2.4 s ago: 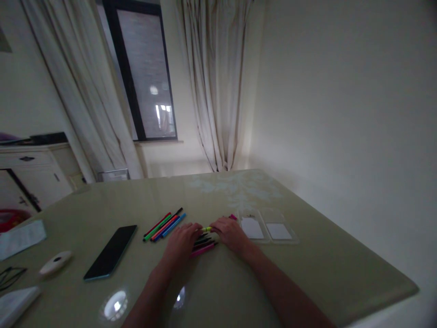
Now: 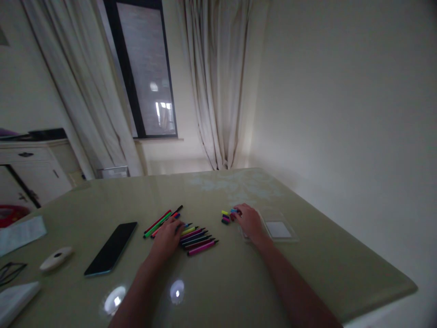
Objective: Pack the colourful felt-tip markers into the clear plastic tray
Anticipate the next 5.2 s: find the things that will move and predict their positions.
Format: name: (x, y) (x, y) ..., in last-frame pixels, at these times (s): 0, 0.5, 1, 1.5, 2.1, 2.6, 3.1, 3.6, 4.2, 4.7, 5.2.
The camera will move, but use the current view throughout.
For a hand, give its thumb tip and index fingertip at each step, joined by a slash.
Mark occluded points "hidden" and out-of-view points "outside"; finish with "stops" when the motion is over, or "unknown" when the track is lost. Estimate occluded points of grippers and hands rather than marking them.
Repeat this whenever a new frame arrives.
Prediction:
dark blue marker: (170, 224) (173, 222) (206, 225) (181, 225) (176, 232) stops
orange marker: (172, 220) (172, 220) (172, 220) (172, 220) (168, 222) (205, 222) (178, 217) (171, 231) stops
black marker: (175, 212) (175, 212) (175, 212) (175, 212) (175, 212) (175, 212) (175, 212) (173, 213) (200, 220) (206, 224) (174, 224)
orange marker cap: hidden hidden hidden hidden hidden (214, 221) (235, 206) (226, 217) hidden hidden (225, 216)
dark blue marker cap: hidden hidden (212, 224) (230, 214) hidden hidden hidden hidden hidden hidden hidden
left hand: (183, 225)/(185, 227) (167, 225)/(166, 227) (200, 228)/(204, 226) (179, 225)/(181, 226) (164, 224)/(164, 225) (198, 223)/(202, 226) (181, 216)/(184, 215) (168, 218)/(169, 217) (193, 222)/(197, 222) (204, 226)/(207, 229) (170, 223)/(172, 223)
right hand: (235, 211)/(232, 210) (229, 215)/(227, 216) (212, 225)/(211, 224) (230, 214)/(228, 215) (223, 219)/(220, 215) (211, 223)/(210, 223) (233, 205)/(228, 207) (230, 216)/(227, 217) (214, 221)/(211, 211) (216, 222)/(211, 222) (235, 212)/(231, 212)

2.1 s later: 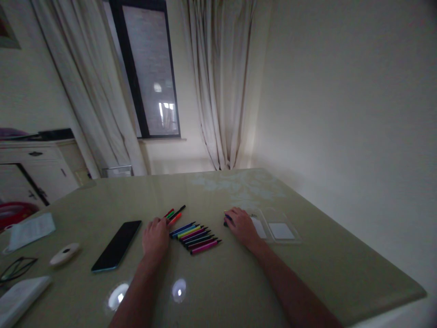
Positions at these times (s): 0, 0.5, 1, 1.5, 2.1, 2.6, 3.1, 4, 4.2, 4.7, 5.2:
orange marker: (173, 220) (211, 221) (183, 215) (177, 229) stops
black marker: (178, 211) (178, 211) (178, 211) (177, 212) (204, 219) (210, 223) (178, 223) (170, 230) stops
bright green marker: (171, 215) (171, 215) (171, 215) (171, 215) (171, 215) (171, 215) (171, 215) (190, 214) (206, 219) (209, 224) (177, 223)
orange marker cap: hidden (217, 221) (238, 206) (229, 216) hidden hidden (227, 216) stops
left hand: (167, 222)/(167, 224) (201, 223)/(205, 225) (185, 215)/(187, 215) (171, 217)/(173, 216) (196, 222)/(200, 222) (207, 225)/(210, 229) (173, 222)/(175, 222) (182, 217)/(184, 216) (198, 222)/(201, 221) (204, 227)/(206, 227) (172, 220)/(173, 222)
right hand: (226, 218)/(223, 215) (214, 222)/(213, 222) (236, 205)/(231, 207) (233, 216)/(230, 217) (217, 220)/(214, 210) (219, 222)/(214, 222) (238, 212)/(234, 212) (215, 223)/(213, 209) (217, 221)/(215, 219) (214, 224)/(210, 224) (235, 214)/(230, 212)

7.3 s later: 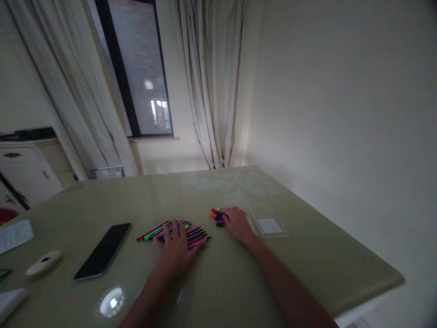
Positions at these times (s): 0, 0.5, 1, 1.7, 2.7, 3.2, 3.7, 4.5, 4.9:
yellow marker: (186, 227) (184, 226) (179, 225) (172, 224) stops
bright green marker: (156, 233) (155, 229) (154, 222) stops
red marker: (151, 232) (149, 228) (149, 222) stops
magenta marker: (198, 242) (194, 239) (191, 230) (198, 226) (202, 226) (201, 222) (206, 230) (208, 247) (208, 247)
dark green marker: (195, 237) (192, 233) (189, 226) hidden hidden hidden hidden (192, 228) (192, 231)
brown marker: (197, 240) (193, 236) (190, 228) hidden hidden hidden hidden hidden hidden
dark purple marker: (193, 233) (190, 231) (187, 223) hidden hidden hidden (182, 224) stops
plum marker: (192, 231) (189, 228) (186, 220) hidden hidden hidden (180, 222) stops
left hand: (203, 239)/(181, 222) (197, 238)/(174, 221) (193, 229)/(180, 214) (197, 227)/(195, 228) (198, 228)/(198, 229) (201, 226)/(202, 228) (207, 232)/(208, 236) (185, 231)/(187, 226) (187, 228)/(191, 227)
right hand: (224, 216)/(219, 211) (229, 213)/(230, 213) (227, 213)/(224, 213) (217, 216)/(216, 220) (211, 220)/(210, 224) (208, 223)/(206, 222) (217, 208)/(214, 213) (221, 216)/(218, 215) (218, 217)/(214, 214)

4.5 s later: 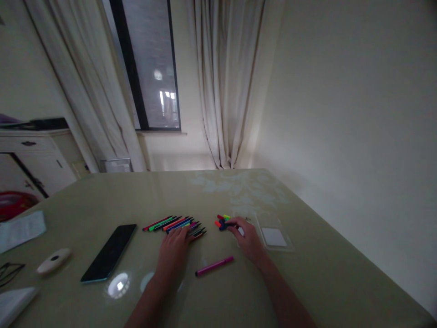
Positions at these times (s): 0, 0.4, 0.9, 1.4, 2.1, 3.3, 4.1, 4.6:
orange marker: (176, 223) (176, 223) (176, 223) (176, 223) (176, 223) (193, 225) (202, 232) (208, 235)
dark green marker: (197, 233) (197, 236) (207, 234) (209, 237) (216, 259) (210, 263) stops
left hand: (190, 236)/(191, 230) (192, 233)/(196, 232) (200, 236)/(204, 235) (204, 238)/(208, 237) (211, 257)/(212, 259) (187, 225)/(191, 224) (198, 232)/(201, 231) (203, 238)/(206, 235)
right hand: (228, 226)/(225, 225) (225, 227)/(221, 223) (221, 228)/(217, 226) (220, 231)/(216, 231) (214, 228)/(212, 230) (219, 224)/(218, 222) (216, 227)/(215, 223) (216, 232)/(214, 231)

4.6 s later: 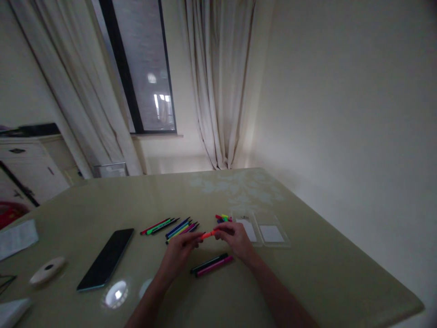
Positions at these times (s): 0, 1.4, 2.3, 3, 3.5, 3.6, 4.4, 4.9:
orange marker: (207, 235) (206, 260) stops
brown marker: hidden (198, 241) (207, 233) (210, 247) stops
dark purple marker: (191, 229) (191, 229) (191, 229) (191, 229) (192, 233) (193, 233) (202, 234) (202, 234)
left hand: (202, 238)/(205, 235) (193, 243)/(195, 244) (199, 236)/(203, 235) (208, 249)/(208, 250) (186, 238)/(188, 236) (187, 238)/(190, 238) (197, 236)/(200, 235) (197, 236)/(200, 235)
right hand: (215, 232)/(213, 231) (227, 226)/(226, 224) (215, 230)/(213, 228) (223, 222)/(218, 224) (220, 233)/(216, 230) (218, 231)/(215, 228) (217, 228)/(215, 224) (217, 227)/(217, 223)

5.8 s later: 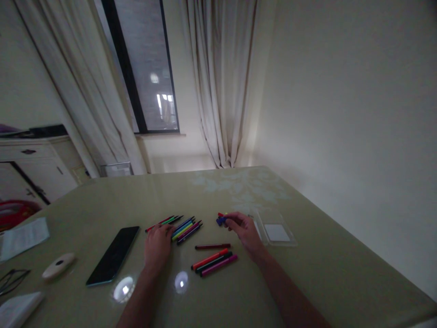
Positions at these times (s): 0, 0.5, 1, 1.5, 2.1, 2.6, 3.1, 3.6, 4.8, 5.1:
dark blue marker: (181, 226) (194, 221) (204, 225) (204, 224) (205, 225) (208, 226) (210, 228) (209, 245) (206, 249) (206, 249)
dark purple marker: (190, 234) (190, 234) (190, 234) (190, 234) (190, 234) (190, 234) (190, 234) (190, 234) (204, 227) (210, 227)
dark blue marker cap: (221, 221) (224, 218) (223, 219) (224, 218) (231, 214) (222, 222) (220, 225) hidden hidden hidden
left hand: (173, 227)/(174, 229) (184, 224)/(187, 223) (194, 227)/(197, 225) (194, 227)/(198, 224) (195, 227)/(198, 225) (198, 228)/(200, 226) (201, 231)/(203, 230) (210, 244)/(212, 245) (201, 230)/(201, 229) (202, 232)/(204, 229)
right hand: (226, 220)/(223, 217) (226, 219)/(226, 216) (225, 220)/(224, 216) (227, 220)/(228, 217) (230, 216)/(228, 209) (223, 223)/(222, 219) (223, 223)/(222, 221) (222, 224)/(216, 221) (224, 222)/(217, 217) (220, 226)/(217, 220)

